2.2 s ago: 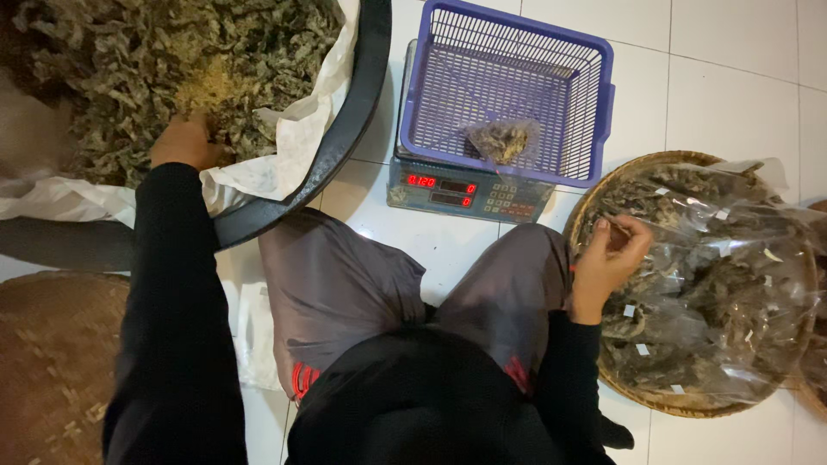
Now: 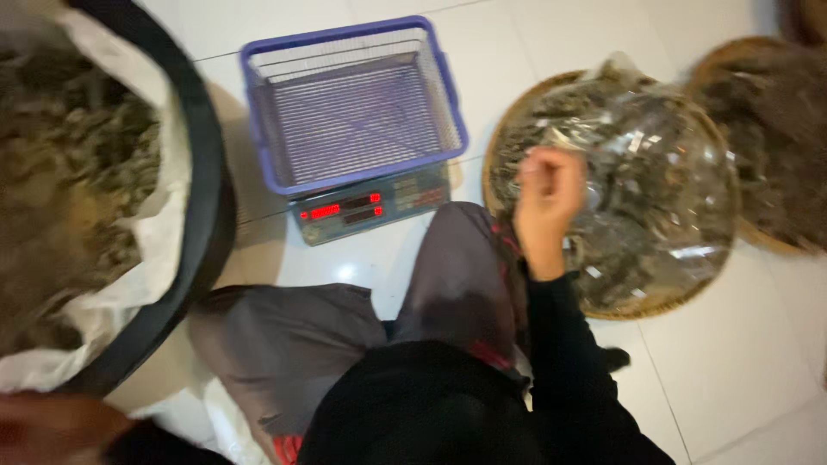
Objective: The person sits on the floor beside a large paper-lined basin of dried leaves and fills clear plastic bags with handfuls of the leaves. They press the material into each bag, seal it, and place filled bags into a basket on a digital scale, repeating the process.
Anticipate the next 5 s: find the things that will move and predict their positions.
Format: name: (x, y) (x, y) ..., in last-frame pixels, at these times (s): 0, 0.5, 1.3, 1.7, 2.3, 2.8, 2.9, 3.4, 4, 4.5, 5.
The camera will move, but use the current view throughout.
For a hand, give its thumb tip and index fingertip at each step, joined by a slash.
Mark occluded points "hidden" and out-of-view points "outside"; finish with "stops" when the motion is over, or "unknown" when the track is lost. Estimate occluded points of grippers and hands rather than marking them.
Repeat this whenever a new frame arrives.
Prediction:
clear plastic bag with white label: hidden hidden hidden outside (103, 182) (130, 212) (129, 214) (32, 196) (18, 203) (38, 143) (95, 186)
left hand: (73, 380)/(43, 385) (265, 390)/(218, 398) (218, 414)/(212, 405) (21, 337)/(14, 343) (116, 195)/(112, 188) (107, 202)/(108, 203) (100, 200)/(94, 213) (77, 196)/(57, 213) (66, 200)/(58, 203) (129, 190)/(113, 193) outside
right hand: (532, 161)/(536, 161) (91, 178)/(90, 173) (150, 211)/(148, 205) (150, 166)/(153, 165) (67, 87)/(78, 69) (50, 126)/(46, 92) (47, 115)/(39, 82) (10, 165)/outside (111, 195)/(78, 192) (58, 150)/(45, 113) (45, 188)/(34, 172)

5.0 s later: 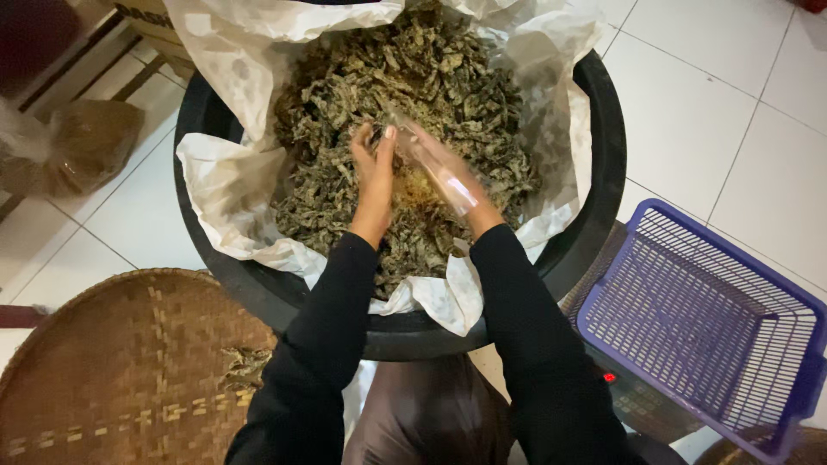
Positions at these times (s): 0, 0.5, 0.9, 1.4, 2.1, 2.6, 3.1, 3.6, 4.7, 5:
clear plastic bag with white label: (433, 165) (404, 166) (347, 162) (338, 172) (340, 161) (360, 154) (365, 147) (376, 152) stops
dried leaf piece: hidden hidden hidden hidden hidden hidden (471, 137) (411, 142) hidden hidden
left hand: (396, 131)/(376, 122) (374, 132)/(366, 135) (290, 138)/(331, 138) (283, 160)/(325, 167) (279, 155)/(316, 156) (294, 143)/(344, 130) (295, 145)/(336, 135) (305, 140)/(330, 138) (297, 140)/(324, 136) (303, 137)/(319, 134)
right hand: (415, 146)/(410, 123) (388, 183)/(371, 153) (525, 99)/(518, 89) (473, 100)/(501, 77) (431, 175)/(449, 153) (465, 218)/(461, 180) (484, 145)/(482, 130) (443, 150)/(438, 134) (487, 130)/(483, 94) (485, 124)/(507, 94)

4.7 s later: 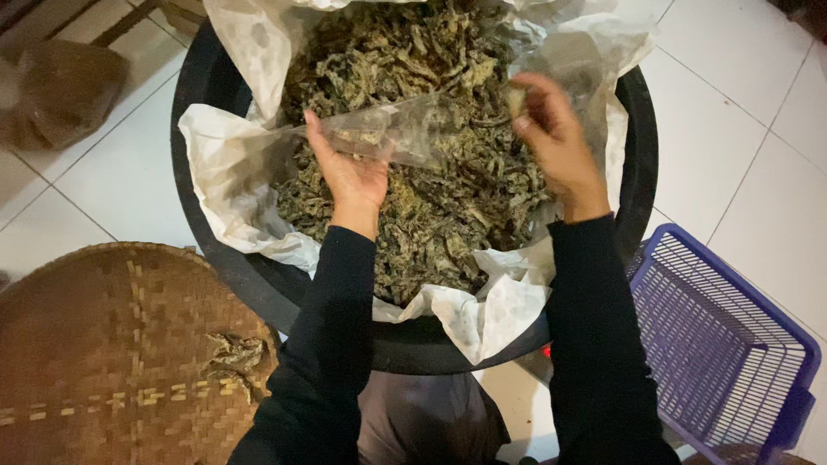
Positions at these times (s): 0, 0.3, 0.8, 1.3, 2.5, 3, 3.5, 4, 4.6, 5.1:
clear plastic bag with white label: (381, 132) (387, 135) (386, 138) (401, 150) (391, 135) (384, 126) (382, 132) (382, 132) (378, 135) (387, 134)
dried leaf piece: (516, 101) (526, 118) (426, 151) hidden hidden hidden hidden hidden hidden hidden
dried leaf piece: hidden hidden hidden hidden hidden hidden hidden (469, 169) (430, 137) (430, 131)
left hand: (306, 118)/(332, 114) (314, 116)/(327, 111) (306, 119)/(322, 105) (309, 122)/(336, 101) (294, 133)/(330, 103) (282, 126)/(325, 111) (275, 124)/(305, 106) (278, 126)/(316, 114) (284, 123)/(318, 113) (291, 121)/(330, 113)
right hand: (510, 131)/(512, 92) (515, 127)/(545, 99) (448, 159)/(448, 147) (446, 191)/(426, 168) (442, 158)/(445, 149) (537, 116)/(524, 105) (439, 185)/(440, 167) (480, 146)/(481, 136) (468, 131)/(470, 123) (461, 132)/(459, 123)

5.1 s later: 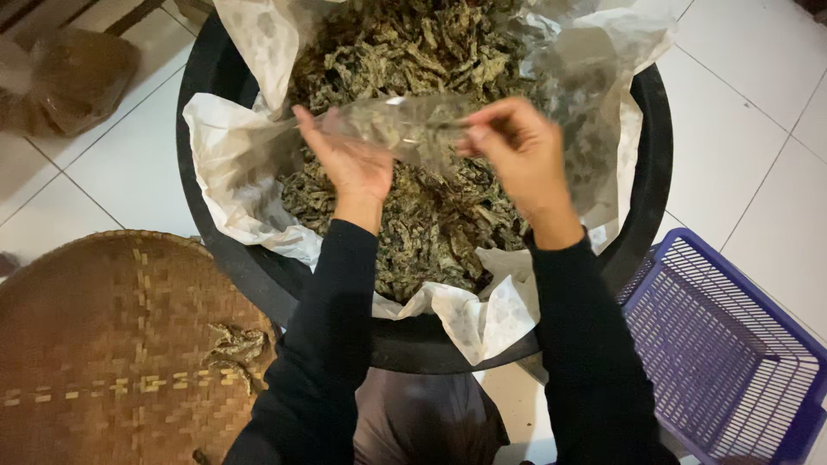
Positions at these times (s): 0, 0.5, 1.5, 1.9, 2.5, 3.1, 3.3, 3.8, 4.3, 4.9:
clear plastic bag with white label: (394, 129) (384, 126) (396, 130) (390, 124) (381, 127) (398, 134) (438, 120) (466, 139) (462, 141) (428, 83)
dried leaf piece: hidden hidden hidden hidden hidden (445, 138) (444, 143) (471, 135) hidden hidden
left hand: (298, 114)/(338, 107) (284, 115)/(323, 107) (297, 114)/(325, 109) (286, 118)/(330, 113) (276, 134)/(323, 112) (294, 123)/(341, 100) (309, 105)/(366, 95) (382, 107)/(406, 104) (382, 100)/(404, 101) (347, 92)/(380, 84)
right hand: (468, 128)/(466, 119) (505, 129)/(495, 116) (490, 148)/(495, 139) (500, 119)/(501, 115) (469, 210)/(474, 200) (471, 158)/(465, 133) (495, 145)/(481, 122) (532, 150)/(525, 133) (484, 176)/(466, 162) (477, 218)/(474, 180)

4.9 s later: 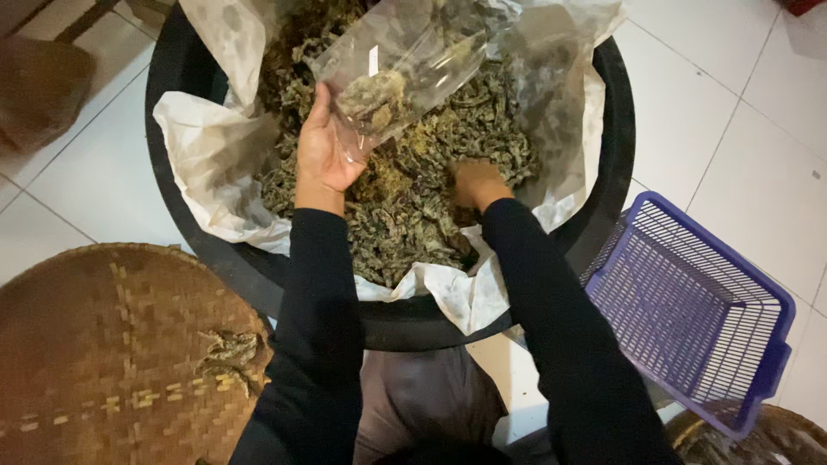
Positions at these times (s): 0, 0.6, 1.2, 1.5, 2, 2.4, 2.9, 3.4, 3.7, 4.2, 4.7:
clear plastic bag with white label: (398, 71) (402, 63) (427, 92) (443, 109) (426, 105) (410, 74) (388, 65) (406, 67) (422, 86) (439, 117) (399, 65)
dried leaf piece: hidden (452, 173) (522, 84) (485, 105) hidden hidden hidden hidden hidden hidden hidden
left hand: (318, 85)/(351, 75) (314, 81)/(344, 69) (334, 81)/(359, 77) (355, 87)/(382, 88) (357, 92)/(376, 87) (337, 87)/(358, 78) (321, 94)/(343, 92) (330, 84)/(349, 84) (345, 92)/(357, 86) (353, 98)/(379, 101) (320, 89)/(355, 82)
right hand: (457, 204)/(451, 166) (472, 155)/(475, 150) (554, 99)/(554, 85) (508, 96)/(512, 82) (463, 107)/(449, 97) (567, 19)/(555, 14) (470, 132)/(461, 97) (480, 113)/(481, 103) (536, 65)/(544, 55) (506, 105)/(490, 88) (463, 173)/(456, 128)

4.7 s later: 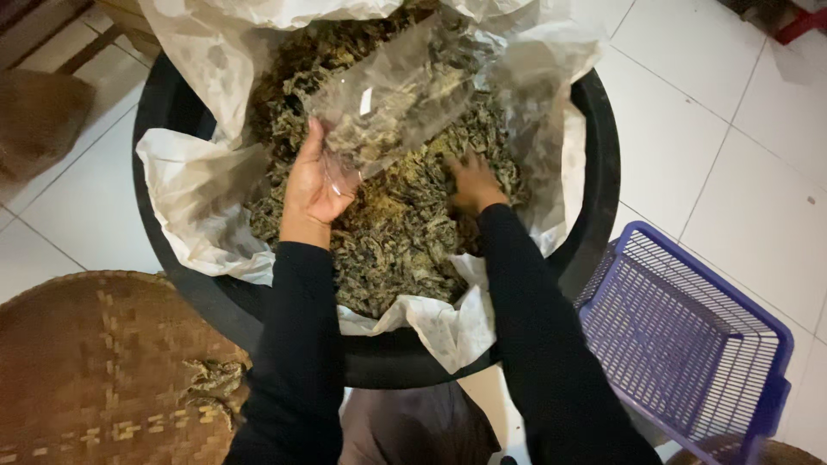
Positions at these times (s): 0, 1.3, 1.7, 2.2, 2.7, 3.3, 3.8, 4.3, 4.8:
clear plastic bag with white label: (388, 97) (406, 110) (423, 126) (427, 116) (440, 126) (445, 98) (487, 140) (487, 161) (440, 101)
large clump of dried leaves: hidden (549, 81) (529, 89) (499, 96) (510, 107) (469, 83) hidden hidden hidden
left hand: (310, 120)/(345, 112) (318, 118)/(352, 114) (344, 121)/(365, 122) (350, 128)/(377, 122) (370, 128)/(393, 121) (381, 128)/(419, 118) (428, 136)/(448, 133) (443, 156)/(450, 133) (371, 121)/(404, 118)
right hand: (456, 197)/(449, 153) (546, 95)/(567, 66) (531, 101)/(554, 73) (509, 113)/(516, 82) (521, 116)/(505, 88) (515, 50)/(505, 23) (537, 121)/(512, 86) (512, 165)/(491, 138) (551, 79)/(547, 66)

